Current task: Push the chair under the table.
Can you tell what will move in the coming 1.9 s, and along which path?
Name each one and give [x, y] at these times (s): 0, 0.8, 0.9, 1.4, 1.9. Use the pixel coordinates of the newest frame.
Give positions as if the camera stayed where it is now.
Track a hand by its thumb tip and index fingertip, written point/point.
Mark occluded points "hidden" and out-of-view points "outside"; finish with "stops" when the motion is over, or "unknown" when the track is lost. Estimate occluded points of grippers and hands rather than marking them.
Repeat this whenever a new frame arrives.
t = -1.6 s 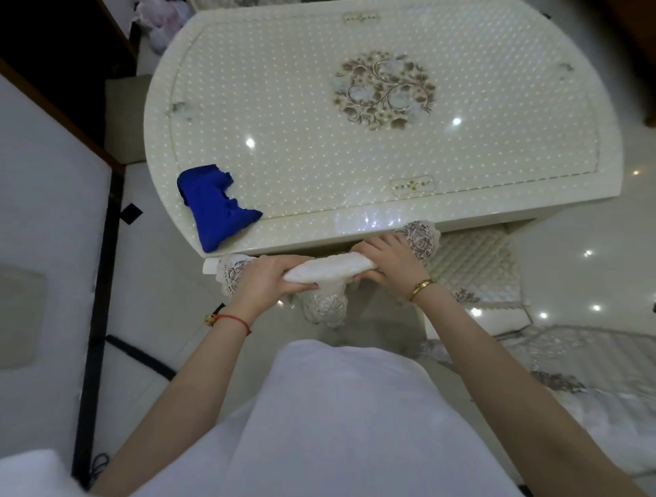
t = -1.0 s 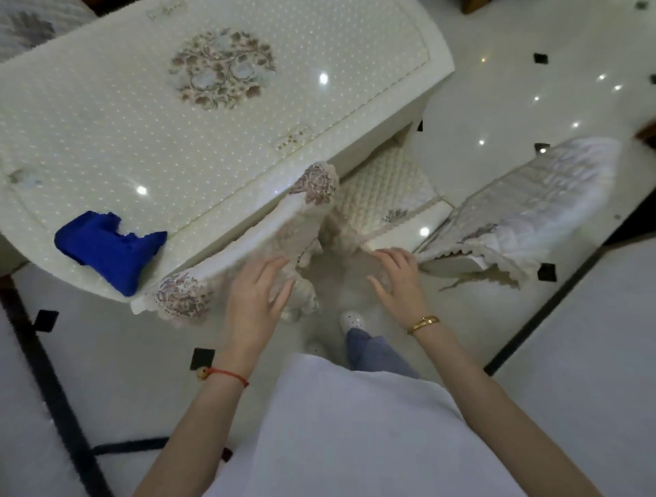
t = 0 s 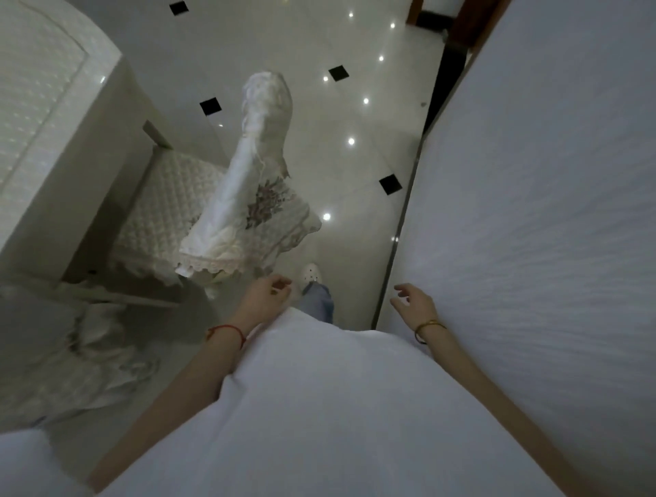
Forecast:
white chair with quilted lace cover: [236, 200] [245, 197] [243, 198] [219, 186] [150, 172]
left hand: [287, 288]/[289, 284] [261, 159]/[232, 158] [259, 155]/[232, 159] [220, 140]/[193, 142] [111, 126]/[84, 118]
right hand: [392, 300]/[397, 291] [259, 141]/[240, 129] [256, 142]/[243, 133] [221, 125]/[211, 121] [109, 98]/[112, 97]

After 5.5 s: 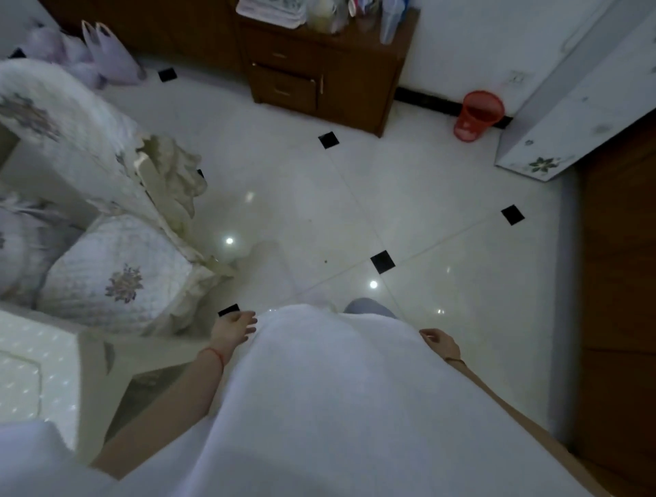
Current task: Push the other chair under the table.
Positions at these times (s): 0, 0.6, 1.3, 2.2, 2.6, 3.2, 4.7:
white chair with quilted floral cover: [113, 200] [113, 200] [113, 200] [136, 209] [145, 215] [124, 236] [96, 335]
left hand: [250, 318]/[255, 320] [244, 174]/[250, 181] [147, 85]/[155, 93] [46, 40]/[25, 57] [44, 46]/[49, 86] outside outside
right hand: [421, 337]/[421, 335] [360, 114]/[362, 120] [248, 30]/[252, 37] [13, 25]/outside [37, 53]/[32, 80] outside outside

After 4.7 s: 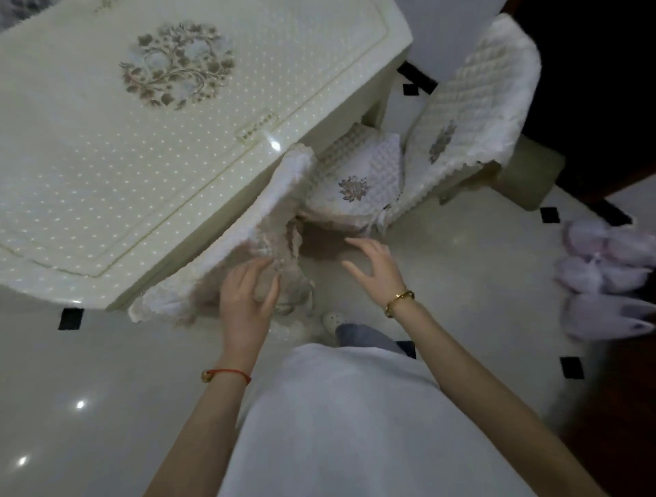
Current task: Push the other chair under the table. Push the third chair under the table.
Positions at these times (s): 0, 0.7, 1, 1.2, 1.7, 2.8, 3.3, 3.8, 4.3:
white chair with quilted floral cover: [436, 149] [436, 149] [436, 149] [436, 149] [436, 149] [437, 143] [422, 143] [381, 135] [362, 137]
left hand: [276, 277]/[271, 260] [425, 339]/[422, 345] [469, 317]/[463, 322] unknown

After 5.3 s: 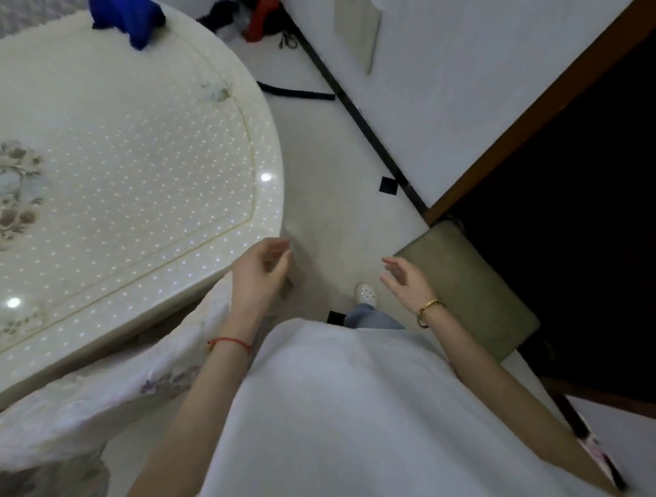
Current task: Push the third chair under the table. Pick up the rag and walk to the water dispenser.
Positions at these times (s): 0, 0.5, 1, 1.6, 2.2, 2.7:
left hand: [290, 253]/[293, 245] [325, 220]/[324, 226] [305, 100]/[308, 111] [271, 34]/[278, 36] outside [186, 25]/[170, 36]
right hand: [380, 279]/[382, 264] [460, 221]/[460, 224] [417, 90]/[418, 96] outside outside [138, 0]/[110, 3]

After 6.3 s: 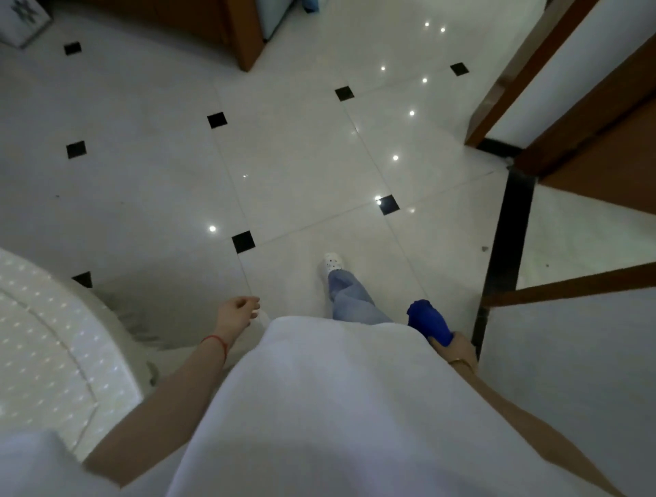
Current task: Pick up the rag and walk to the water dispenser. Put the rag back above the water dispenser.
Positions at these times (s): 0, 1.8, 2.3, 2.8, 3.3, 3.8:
blue rag: [428, 322] outside outside outside outside outside
right hand: [430, 339]/[441, 348] outside outside outside outside outside

